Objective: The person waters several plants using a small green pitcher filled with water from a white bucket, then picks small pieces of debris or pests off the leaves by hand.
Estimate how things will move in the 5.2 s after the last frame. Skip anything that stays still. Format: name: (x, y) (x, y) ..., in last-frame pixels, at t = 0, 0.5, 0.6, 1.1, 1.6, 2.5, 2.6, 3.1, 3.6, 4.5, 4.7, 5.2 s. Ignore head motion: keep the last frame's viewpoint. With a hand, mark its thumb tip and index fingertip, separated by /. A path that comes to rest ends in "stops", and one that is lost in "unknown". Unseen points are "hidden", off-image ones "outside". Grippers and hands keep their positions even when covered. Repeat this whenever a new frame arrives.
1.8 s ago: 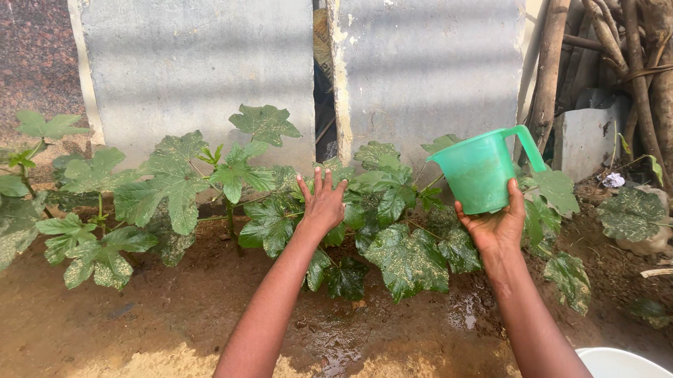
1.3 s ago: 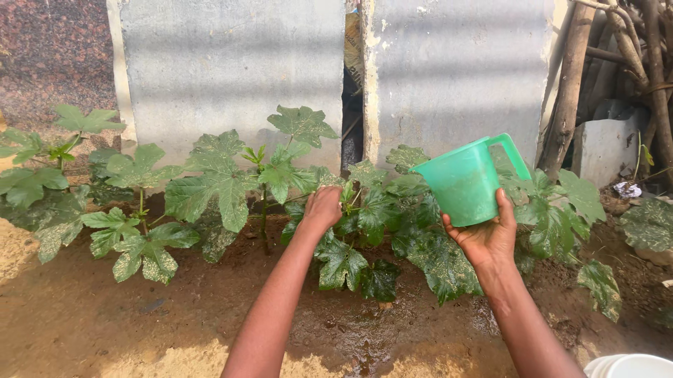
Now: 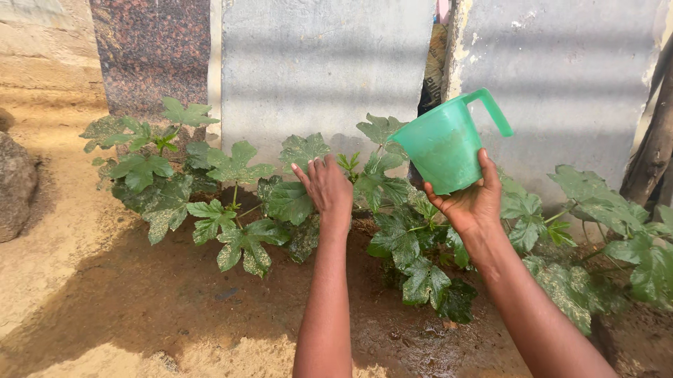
green plastic pitcher: (443, 147) (423, 134) (426, 136) (446, 122) (396, 140) (292, 170) (291, 174) (309, 182) (305, 172) (271, 140) (247, 126) (212, 102)
left hand: (338, 177)/(330, 158) (285, 200)/(277, 175) (282, 201)/(274, 174) (286, 198)/(280, 180) (244, 205)/(237, 187) (242, 203)/(253, 186) (252, 198)/(263, 183) (259, 190)/(260, 180) (270, 172)/(272, 163) (211, 191)/(189, 173) (187, 215)/(168, 202) (174, 238)/(153, 231)
right hand: (484, 152)/(456, 152) (460, 137)/(438, 139) (465, 139)/(439, 138) (491, 126)/(458, 123) (436, 140)/(406, 143) (312, 171)/(310, 174) (310, 174)/(310, 179) (332, 183)/(327, 186) (328, 179)/(322, 176) (282, 151)/(300, 151) (256, 135)/(278, 139) (220, 106)/(240, 111)

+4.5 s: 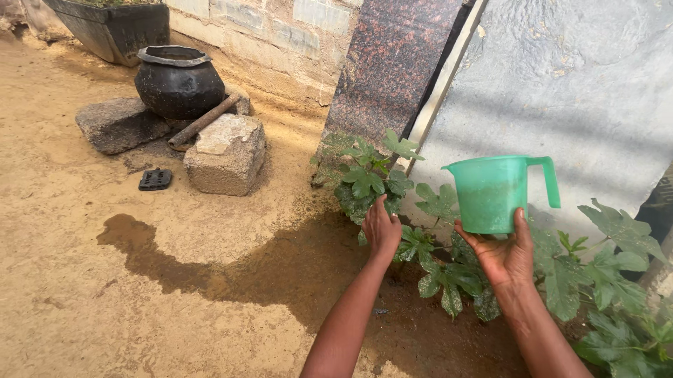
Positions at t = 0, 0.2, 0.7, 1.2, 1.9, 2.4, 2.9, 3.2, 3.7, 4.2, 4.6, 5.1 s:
green plastic pitcher: (490, 194) (461, 173) (424, 140) (483, 130) outside (660, 278) (653, 268) (580, 252) (478, 235) (550, 226) outside outside
left hand: (393, 216)/(381, 195) (361, 228)/(349, 211) (338, 242)/(323, 230) (363, 292)/(362, 281) outside/(521, 358) (476, 341)/(491, 330) (466, 316)/(480, 296) (437, 245)/(432, 227) (418, 229)/(423, 215) (424, 234)/(424, 206) (490, 237)/(489, 219) (568, 295)/(573, 276)
right hand: (515, 213)/(507, 210) (480, 187)/(480, 190) (437, 149)/(440, 152) (509, 147)/(494, 149) outside outside outside (631, 279)/(599, 264) (513, 250)/(497, 244) (590, 254)/(556, 242) outside outside

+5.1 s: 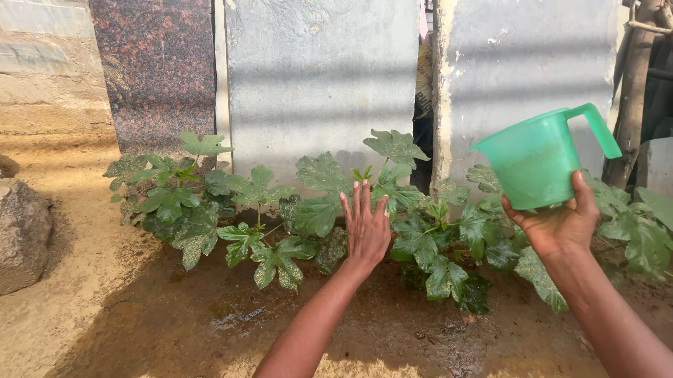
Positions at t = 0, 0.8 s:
green plastic pitcher: (531, 160) (530, 194)
left hand: (384, 215)/(383, 199) (405, 250)/(418, 232)
right hand: (577, 172)/(553, 171) (570, 202)/(541, 203)

